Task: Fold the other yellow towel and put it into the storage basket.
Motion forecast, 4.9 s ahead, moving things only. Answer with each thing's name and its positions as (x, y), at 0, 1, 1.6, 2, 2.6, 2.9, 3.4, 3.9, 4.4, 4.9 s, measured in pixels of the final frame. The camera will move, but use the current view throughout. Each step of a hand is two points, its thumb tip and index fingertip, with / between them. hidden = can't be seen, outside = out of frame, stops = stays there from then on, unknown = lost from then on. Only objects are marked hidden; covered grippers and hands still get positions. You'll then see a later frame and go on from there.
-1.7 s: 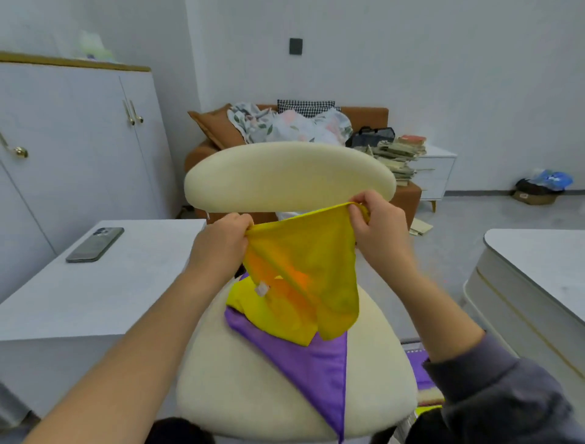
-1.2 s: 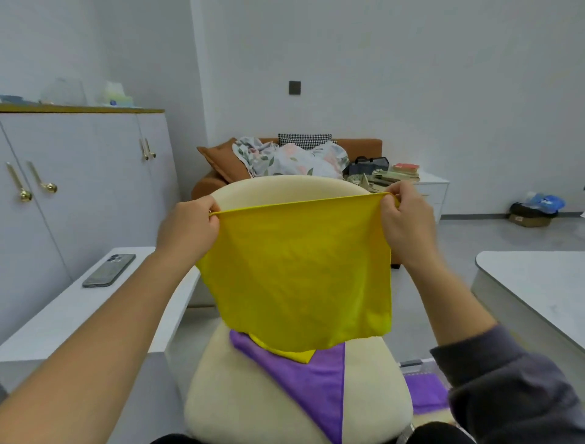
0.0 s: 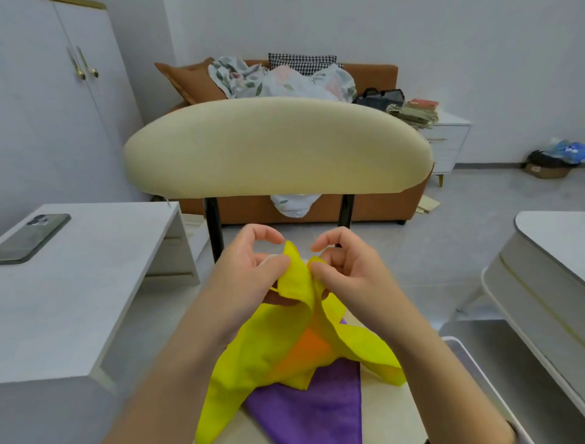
yellow towel: (288, 330) (293, 319) (316, 330) (387, 389) (355, 352) (363, 344) (319, 329) (333, 233) (320, 424) (310, 359)
left hand: (288, 257)/(289, 243) (306, 256)/(295, 268) (334, 322)/(303, 316) (367, 339)/(331, 314) (224, 217)/(220, 208) (217, 172)/(206, 150) (229, 160)/(242, 171) (246, 125)/(252, 129) (254, 400)/(245, 400) (260, 299)/(257, 316)
right hand: (310, 266)/(308, 256) (323, 259)/(309, 256) (353, 244)/(339, 241) (439, 191)/(419, 193) (533, 164)/(499, 127) (578, 114)/(557, 104) (501, 185)/(473, 158) (458, 138)/(446, 133) (413, 370)/(402, 374) (365, 321)/(360, 324)

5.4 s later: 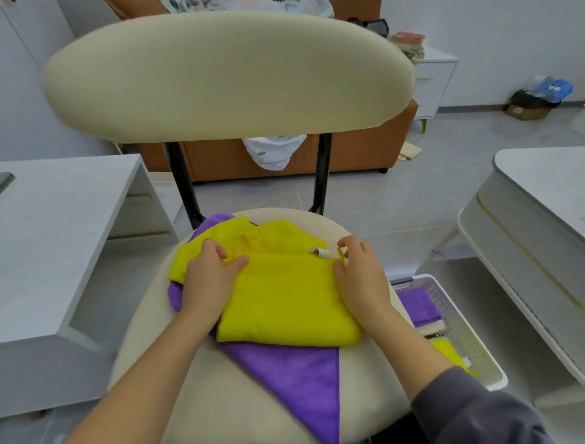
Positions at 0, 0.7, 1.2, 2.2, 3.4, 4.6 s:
yellow towel: (288, 300) (277, 302) (273, 305) (280, 306) (276, 275) (282, 319)
left hand: (243, 253)/(224, 255) (240, 308)/(231, 308) (231, 343)/(225, 336) (263, 315)/(245, 264) (248, 272)/(226, 239) (238, 335)/(251, 315)
right hand: (340, 259)/(338, 246) (274, 310)/(268, 268) (274, 310)/(268, 268) (310, 300)/(304, 259) (292, 276)/(280, 286) (323, 311)/(316, 320)

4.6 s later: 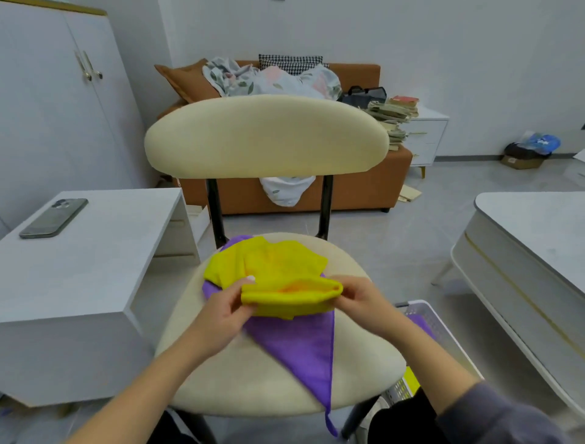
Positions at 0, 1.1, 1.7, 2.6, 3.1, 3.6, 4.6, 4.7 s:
yellow towel: (291, 297) (286, 306) (289, 303) (351, 267) (452, 298) (450, 377) (429, 389) (429, 390)
left hand: (261, 302)/(270, 291) (251, 277)/(243, 286) (269, 322)/(268, 299) (323, 253)/(324, 254) (417, 287)/(418, 287) (427, 364)/(422, 367) (426, 391)/(421, 378) (426, 395)/(420, 379)
right hand: (320, 295)/(315, 302) (322, 284)/(328, 286) (306, 327)/(304, 290) (384, 240)/(382, 250) (468, 272)/(459, 278) (463, 349)/(470, 357) (442, 385)/(434, 369) (440, 391)/(430, 369)

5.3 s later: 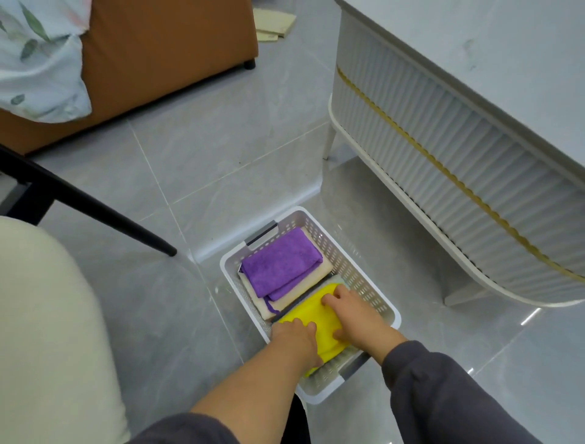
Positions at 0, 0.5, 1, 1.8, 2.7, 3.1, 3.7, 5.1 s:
yellow towel: (320, 325) (290, 363) stops
left hand: (321, 355)/(307, 324) (222, 356)/(221, 310) unknown
right hand: (335, 327)/(322, 297) (268, 338)/(251, 280) outside outside outside outside outside unknown

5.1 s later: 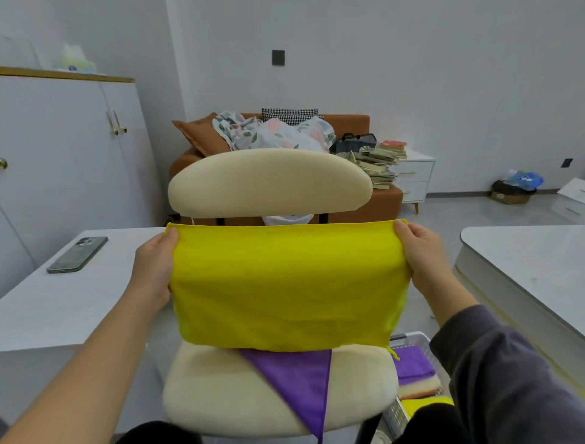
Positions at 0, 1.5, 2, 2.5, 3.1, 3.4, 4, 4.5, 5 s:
yellow towel: (289, 286) (284, 305) (282, 303) (290, 301) (294, 266) (290, 240) (297, 277) (288, 231) (287, 339)
left hand: (175, 225)/(178, 221) (274, 250)/(279, 253) (272, 253)/(274, 254) (286, 272)/(282, 263) (255, 235)/(247, 235) (254, 185)/(242, 184) (239, 190)/(238, 185) (237, 211)/(238, 209) (243, 321)/(240, 326)
right hand: (396, 218)/(385, 228) (282, 251)/(276, 263) (284, 257)/(273, 264) (306, 259)/(287, 251) (341, 217)/(324, 212) (356, 179)/(342, 180) (352, 191)/(338, 191) (351, 215)/(340, 215) (342, 327)/(335, 326)

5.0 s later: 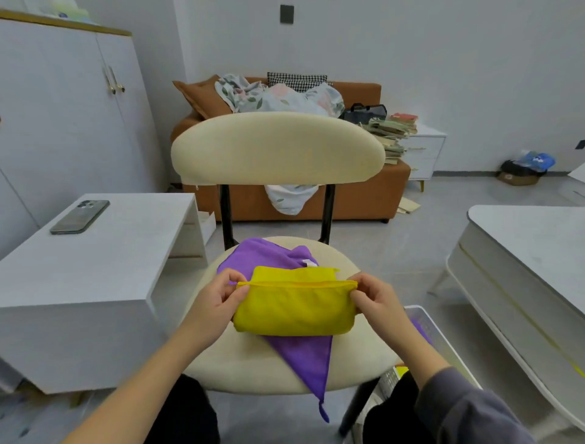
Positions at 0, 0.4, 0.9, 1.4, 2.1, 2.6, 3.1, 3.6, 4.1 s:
yellow towel: (294, 304) (296, 300) (294, 296) (291, 293) (288, 293) stops
left hand: (251, 285)/(248, 290) (257, 266)/(260, 273) (257, 261)/(255, 273) (247, 269)/(253, 280) (252, 311)/(249, 313) (258, 304)/(253, 313) (253, 305)/(248, 315) stops
right hand: (349, 295)/(342, 294) (336, 273)/(335, 283) (334, 266)/(332, 270) (318, 257)/(307, 243) (263, 284)/(259, 267) (261, 264)/(257, 262) (261, 274)/(248, 274) (256, 272)/(249, 276) (257, 275)/(247, 280)

